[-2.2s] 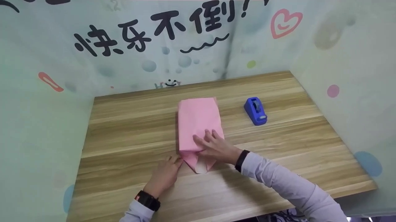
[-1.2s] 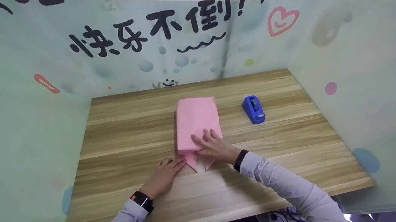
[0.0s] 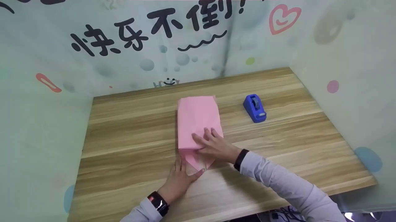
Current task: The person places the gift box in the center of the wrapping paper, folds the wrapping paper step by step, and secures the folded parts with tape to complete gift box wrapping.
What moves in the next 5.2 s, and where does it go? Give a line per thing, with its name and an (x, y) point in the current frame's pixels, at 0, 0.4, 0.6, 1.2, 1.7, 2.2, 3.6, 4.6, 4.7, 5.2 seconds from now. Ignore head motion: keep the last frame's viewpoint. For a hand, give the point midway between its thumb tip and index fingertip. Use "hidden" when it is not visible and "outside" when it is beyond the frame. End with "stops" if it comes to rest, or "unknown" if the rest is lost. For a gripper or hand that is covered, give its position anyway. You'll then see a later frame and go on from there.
left hand: (194, 170) (179, 159) (182, 160) (198, 165) (192, 157) (189, 150) (194, 141) (195, 140) stops
right hand: (201, 145) (202, 145) (202, 144) (201, 145) (200, 144) (197, 147) (210, 142) (211, 142) (216, 139) (260, 108)

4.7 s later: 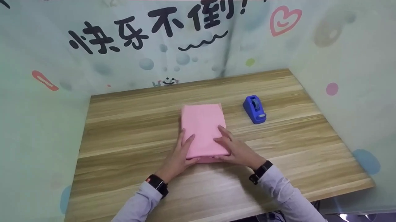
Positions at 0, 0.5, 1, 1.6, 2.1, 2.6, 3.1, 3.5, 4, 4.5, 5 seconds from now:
piece of clear tape: hidden hidden hidden (262, 114) (263, 120) (260, 126) (242, 136) (211, 151) hidden hidden hidden
right hand: (216, 140) (260, 110) (258, 110) (264, 107) (268, 114) (266, 119) (242, 131) (209, 150) (206, 149) (204, 148) (208, 147)

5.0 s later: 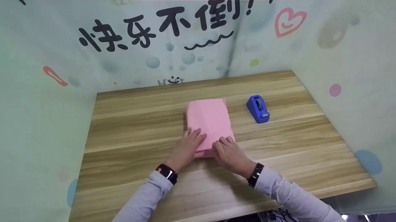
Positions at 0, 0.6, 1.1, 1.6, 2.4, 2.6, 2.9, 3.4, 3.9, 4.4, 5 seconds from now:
gift box in pink wrapping paper: (210, 128) (210, 127) (210, 127) (210, 127) (209, 127) (209, 127) (208, 126) (209, 129) (212, 124) (217, 141) (217, 143)
left hand: (205, 139) (206, 139) (206, 139) (206, 140) (206, 140) (207, 140) (206, 139) (191, 125) (192, 129) (197, 130) (199, 130)
right hand: (212, 144) (211, 145) (210, 144) (210, 143) (218, 141) (215, 140) (216, 134) (230, 128) (231, 129) (234, 138) (233, 132)

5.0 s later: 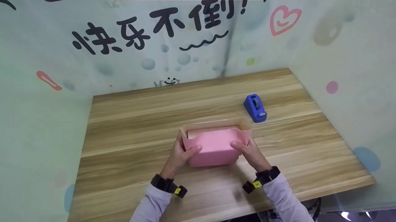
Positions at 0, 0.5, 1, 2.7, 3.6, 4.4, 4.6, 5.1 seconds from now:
right hand: (230, 132) (233, 126) (238, 123) (236, 119) (235, 120) (235, 119) (235, 119) (232, 122)

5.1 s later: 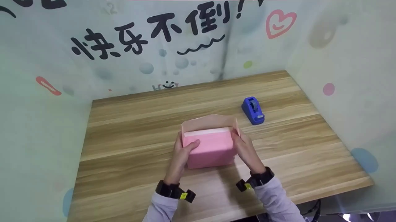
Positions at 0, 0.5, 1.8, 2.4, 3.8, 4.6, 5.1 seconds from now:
left hand: (192, 130) (193, 130) (185, 124) (219, 139) (221, 135) stops
right hand: (230, 125) (244, 102) (230, 125) (225, 127) (228, 131) (223, 121) (217, 118)

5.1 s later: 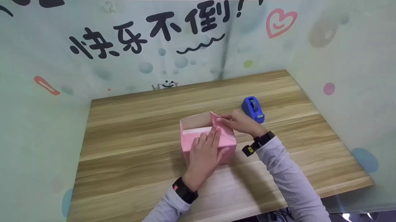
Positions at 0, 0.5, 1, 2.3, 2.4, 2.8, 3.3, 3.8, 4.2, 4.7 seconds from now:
left hand: (222, 135) (222, 134) (220, 133) (190, 135) (189, 134) (184, 128) (182, 131) (183, 135) (185, 134) (191, 135)
right hand: (217, 118) (212, 100) (222, 128) stops

